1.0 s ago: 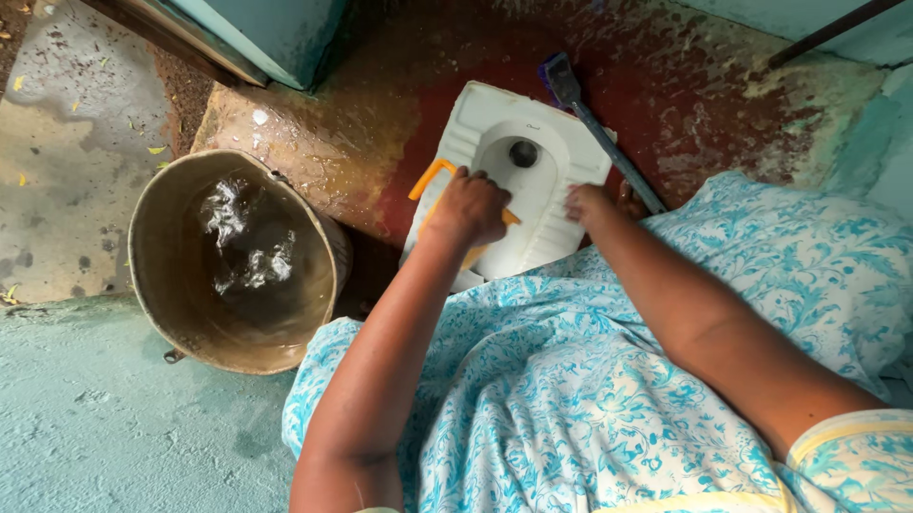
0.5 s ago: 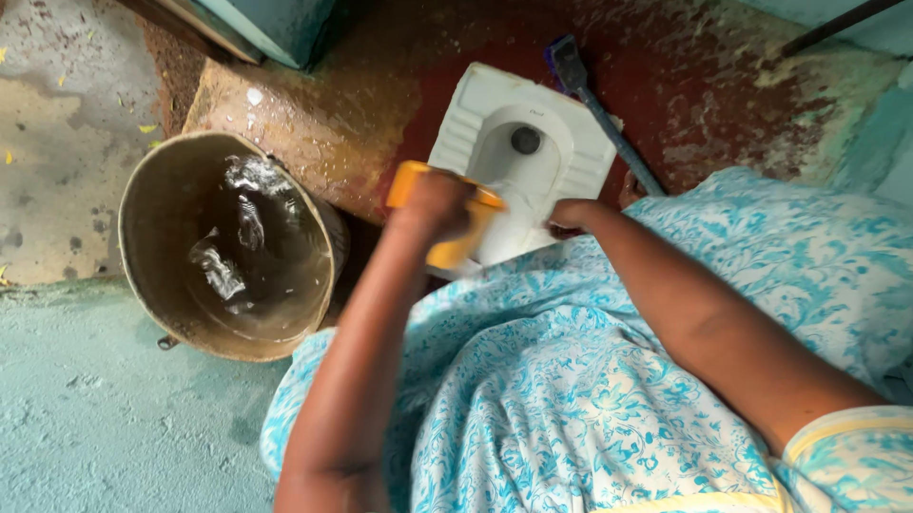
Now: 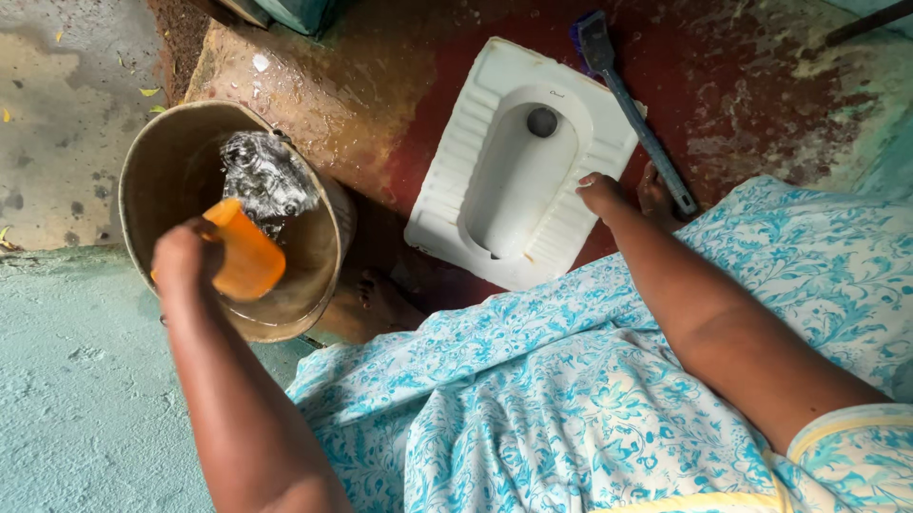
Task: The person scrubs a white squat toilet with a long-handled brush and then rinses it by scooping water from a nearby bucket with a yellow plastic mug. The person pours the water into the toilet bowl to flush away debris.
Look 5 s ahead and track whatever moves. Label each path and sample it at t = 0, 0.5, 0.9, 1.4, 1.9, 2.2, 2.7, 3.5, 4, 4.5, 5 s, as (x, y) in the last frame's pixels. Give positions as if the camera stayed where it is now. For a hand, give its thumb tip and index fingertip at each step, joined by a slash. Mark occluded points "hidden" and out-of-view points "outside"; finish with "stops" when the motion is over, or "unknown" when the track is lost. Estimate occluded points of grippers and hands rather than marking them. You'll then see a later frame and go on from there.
yellow plastic mug: (240, 254) (275, 244) (323, 262) (406, 263) (405, 264) (264, 264) (283, 244) (456, 245) (518, 182) (497, 236) (295, 238)
left hand: (224, 234)/(219, 226) (263, 231)/(265, 224) (319, 252)/(324, 232) (424, 245)/(423, 239) (418, 248)/(421, 244) (251, 234)/(256, 233) (287, 241)/(293, 236) (463, 241)/(496, 238) (522, 210)/(534, 197) (512, 219)/(524, 209) (291, 253)/(300, 242)
right hand: (577, 190)/(582, 183) (560, 194)/(567, 184) (496, 182)/(491, 180) (410, 191)/(404, 188) (492, 233)/(494, 235) (540, 214)/(532, 213) (531, 217)/(529, 213) (550, 179)/(548, 179) (586, 112)/(583, 91) (530, 153)/(523, 150) (551, 181)/(540, 181)

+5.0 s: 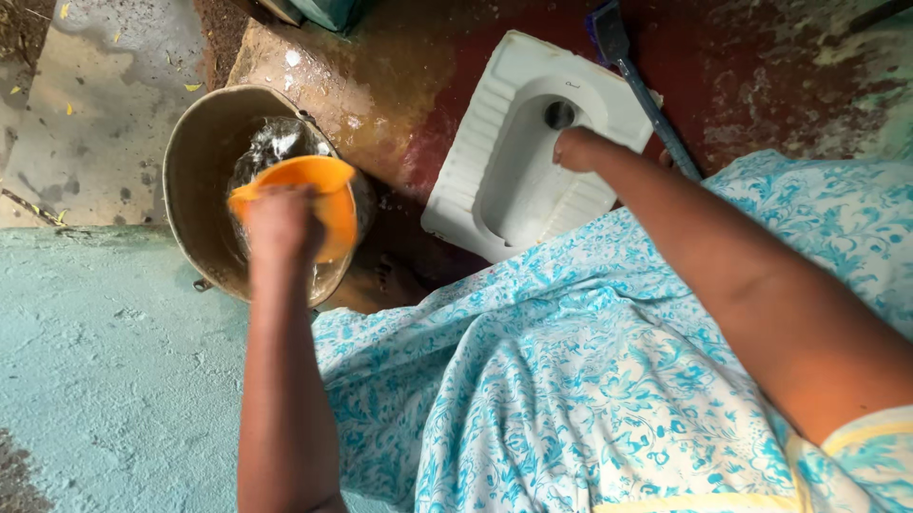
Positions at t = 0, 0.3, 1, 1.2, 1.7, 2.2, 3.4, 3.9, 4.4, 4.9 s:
yellow plastic mug: (311, 204) (275, 215) (300, 243) stops
long-handled brush with purple bristles: (641, 90) (641, 90) (641, 90) (641, 90) (612, 44) (567, 68) (515, 164) (540, 182) (473, 167) (395, 141)
left hand: (304, 207)/(313, 199) (255, 219)/(257, 207) (336, 176)/(330, 148) (349, 161)/(342, 133) (358, 171)/(346, 146) (360, 208)/(348, 185) (411, 247)/(408, 227) (427, 229)/(422, 203) (393, 186)/(391, 162) (376, 119)/(372, 98)
right hand: (564, 162)/(553, 162) (584, 96)/(572, 96) (659, 172)/(654, 152) (658, 189)/(653, 174) (656, 134)/(641, 116) (624, 70)/(615, 40) (517, 169)/(513, 125) (540, 177)/(544, 124) (489, 184)/(484, 145) (433, 222)/(431, 179)

